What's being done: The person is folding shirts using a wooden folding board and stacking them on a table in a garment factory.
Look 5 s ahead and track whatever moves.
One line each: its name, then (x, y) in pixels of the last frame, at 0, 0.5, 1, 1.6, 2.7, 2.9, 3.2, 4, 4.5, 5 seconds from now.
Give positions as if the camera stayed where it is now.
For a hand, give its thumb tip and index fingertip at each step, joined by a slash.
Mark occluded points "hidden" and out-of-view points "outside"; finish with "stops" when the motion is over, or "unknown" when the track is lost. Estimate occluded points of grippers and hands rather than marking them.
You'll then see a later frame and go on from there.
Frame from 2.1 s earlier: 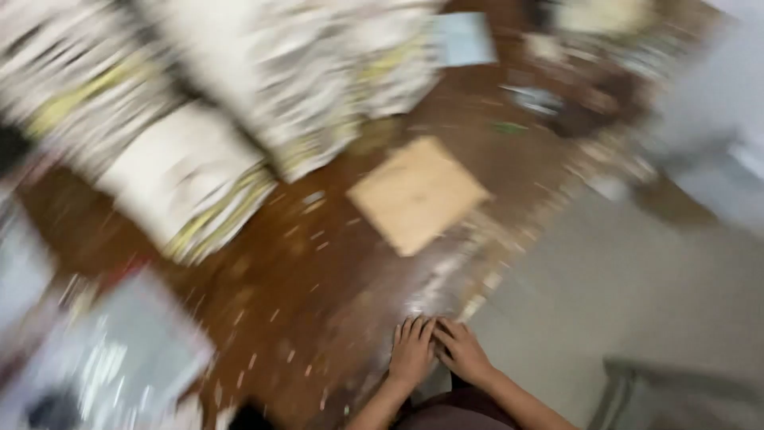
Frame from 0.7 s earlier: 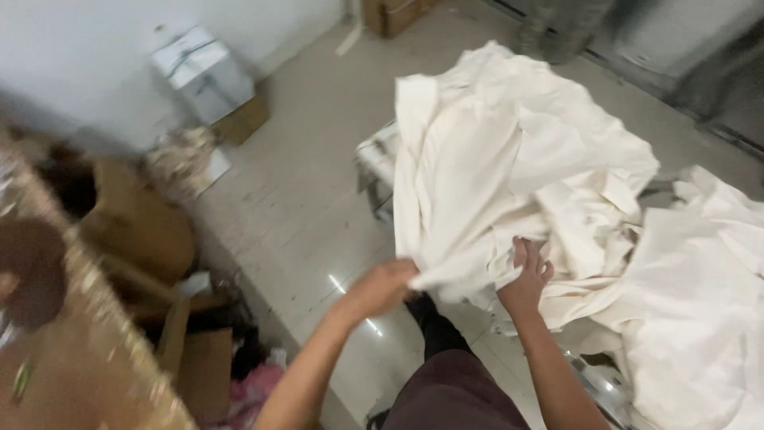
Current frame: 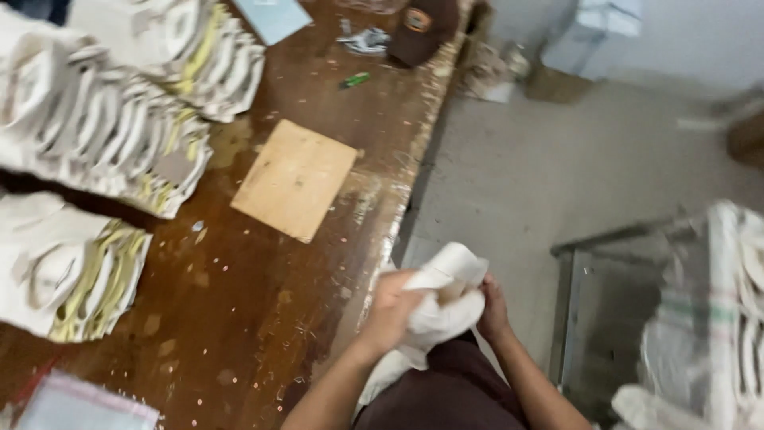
wooden folding board: (295, 179) (295, 179) (295, 179) (295, 179) (295, 179) (285, 139) (303, 133) (256, 379) (239, 392) (239, 392)
cream long-sleeved shirt: (439, 305) (464, 225) (391, 174) (307, 311) (288, 265) (288, 265) (288, 265) (288, 265) (288, 265) (306, 263)
left hand: (428, 292)/(435, 292) (500, 211)/(470, 220) (319, 311)/(333, 299) (269, 426)/(259, 428) (242, 277)/(219, 277) (302, 233)/(282, 223) (289, 242)/(270, 233) outside outside outside
right hand: (516, 265)/(532, 252) (537, 140)/(538, 139) (346, 35)/(341, 35) (246, 383)/(233, 387) (328, 140)/(338, 128) (320, 154)/(340, 148) (322, 114)/(328, 103) (284, 319)/(285, 313) (418, 239)/(427, 241) (394, 214)/(392, 211)

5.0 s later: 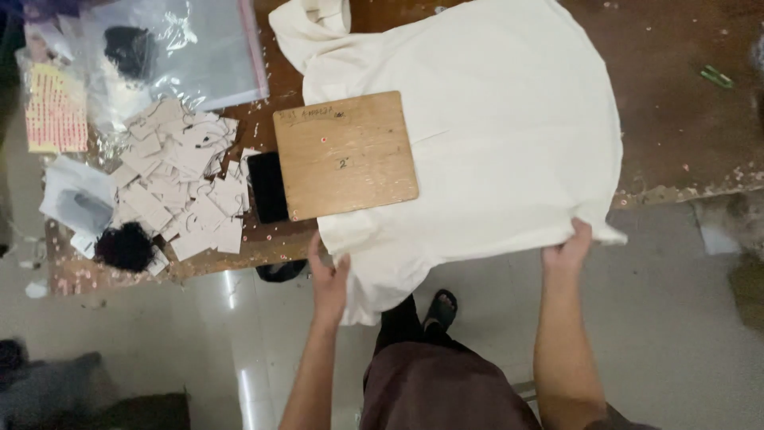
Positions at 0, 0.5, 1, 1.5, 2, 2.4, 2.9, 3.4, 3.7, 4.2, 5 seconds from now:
cream long-sleeved shirt: (466, 143) (462, 114) (453, 87) (454, 98) (445, 105) (456, 124) (446, 121) (445, 121) (449, 118) (467, 120) (466, 133)
left hand: (349, 252)/(321, 233) (338, 243)/(307, 230) (306, 144)/(319, 132) (343, 156)/(337, 153) (336, 41)/(321, 47) (355, 167)/(355, 147) (336, 182)/(339, 169) (347, 160)/(341, 151) (359, 156)/(349, 141) (484, 132)/(471, 101) (615, 164)/(606, 131)
right hand: (583, 208)/(575, 202) (584, 167)/(602, 169) (404, 121)/(397, 99) (560, 109)/(542, 81) outside (511, 122)/(515, 110) (385, 136)/(398, 110) (377, 91)/(381, 59) (381, 104)/(387, 84) (653, 70)/(667, 59) (580, 88)/(575, 81)

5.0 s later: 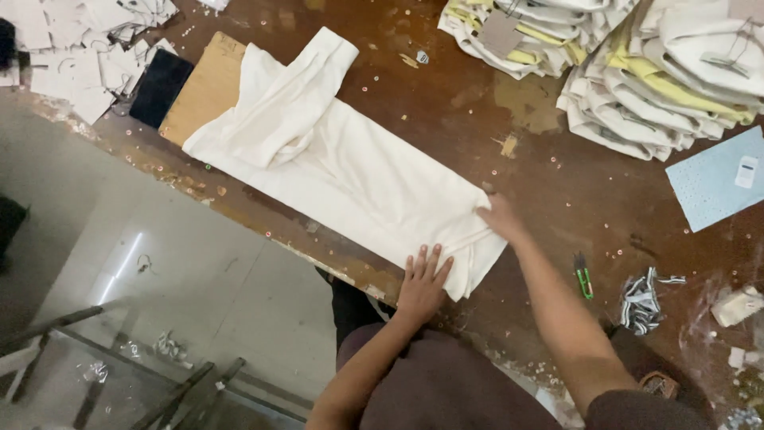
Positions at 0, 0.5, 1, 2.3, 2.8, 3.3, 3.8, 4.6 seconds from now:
wooden folding board: (208, 91) (208, 91) (208, 91) (346, 202) (457, 235) (440, 176) stops
cream long-sleeved shirt: (352, 173) (319, 155) (266, 134) (283, 144) (290, 144) (276, 121) (269, 99) (269, 99)
left hand: (441, 289)/(452, 258) (369, 236)/(361, 232) (189, 149)/(209, 162) (244, 203)/(237, 203) (248, 199)/(241, 202) (207, 154)/(208, 160) (110, 9)/outside outside
right hand: (470, 209)/(478, 200) (432, 225)/(411, 210) (212, 108)/(222, 110) (348, 188)/(355, 196) (501, 252)/(503, 255) (208, 134)/(235, 100) (197, 91)/(228, 63) (210, 96)/(232, 74)

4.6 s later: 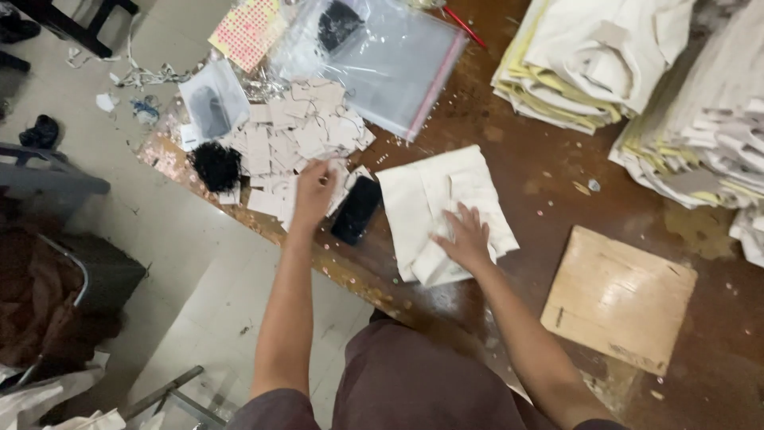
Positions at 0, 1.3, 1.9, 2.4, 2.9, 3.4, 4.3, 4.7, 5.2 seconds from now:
cream long-sleeved shirt: (444, 213) (444, 213) (444, 213) (444, 213) (444, 213) (444, 213) (439, 223) (449, 230) outside
paper hang tag with black string: (333, 174) hidden (443, 266) (442, 271) (458, 295) (465, 310) (476, 221) (473, 245) outside
left hand: (336, 170)/(337, 172) (467, 293)/(470, 290) (454, 258)/(453, 253) (452, 264)/(445, 243) (465, 291)/(474, 265) (462, 286)/(468, 262) (412, 267)/(394, 266) (474, 260)/(437, 252) outside
right hand: (432, 237)/(443, 213) (465, 282)/(460, 279) (482, 311)/(477, 307) (475, 314)/(469, 304) (475, 290)/(473, 288) (467, 288)/(466, 282) (469, 228)/(479, 202) (492, 229)/(500, 223) outside

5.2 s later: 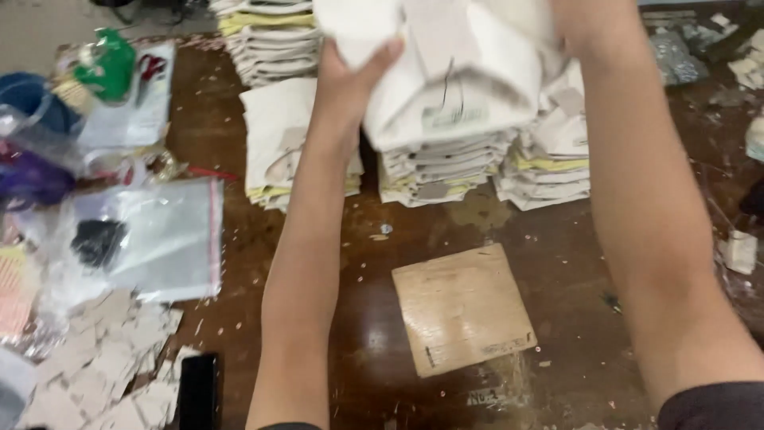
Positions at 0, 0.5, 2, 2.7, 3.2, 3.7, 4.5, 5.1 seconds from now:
wooden folding board: (463, 309) (463, 309) (463, 309) (463, 309) (463, 309) (463, 309) (463, 309) (563, 242)
cream long-sleeved shirt: (448, 54) (465, 40) hidden hidden hidden hidden hidden hidden
cream long-sleeved shirt: hidden hidden outside outside outside (378, 321) (390, 327) (390, 327)
paper hang tag with black string: (439, 33) (471, 43) hidden hidden hidden hidden hidden hidden
left hand: (398, 42)/(356, 26) (399, 63)/(383, 63) outside outside outside outside (332, 288)/(321, 269) (432, 332)/(422, 301)
right hand: (503, 12)/(540, 16) (555, 15)/(549, 15) outside outside (610, 415)/(598, 385) (314, 338)/(311, 311) (534, 291)/(546, 285) (613, 243)/(622, 242)

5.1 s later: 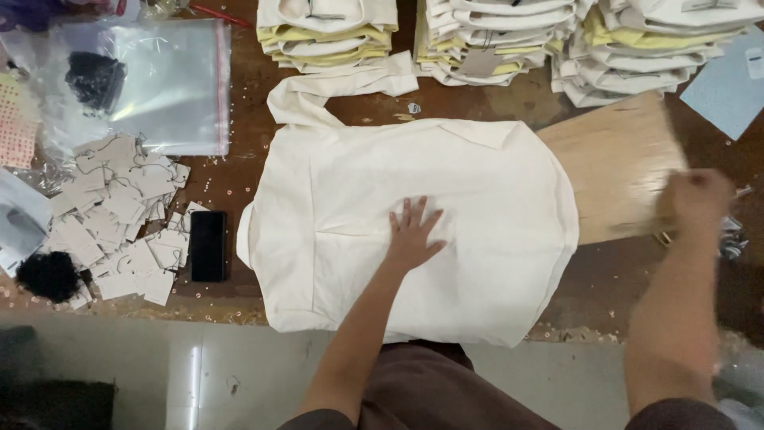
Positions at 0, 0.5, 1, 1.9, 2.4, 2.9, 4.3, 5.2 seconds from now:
wooden folding board: (611, 170) (450, 217) (304, 231) (267, 217) stops
cream long-sleeved shirt: (412, 229) (412, 229) (412, 229) (408, 233) (414, 209) (398, 203) (407, 238) (392, 233)
left hand: (444, 243)/(440, 211) (266, 239)/(257, 220) (227, 268)/(217, 249) (262, 351)/(253, 331) (244, 303)/(228, 294) (245, 282)/(269, 255) (276, 231)/(273, 221) (255, 221)/(267, 216)
right hand: (671, 177)/(681, 178) (492, 260)/(490, 262) (326, 268)/(350, 250) (483, 344)/(495, 333) (491, 308)/(510, 306) (339, 211)/(350, 196) (493, 244)/(489, 232) (315, 379)/(306, 367)

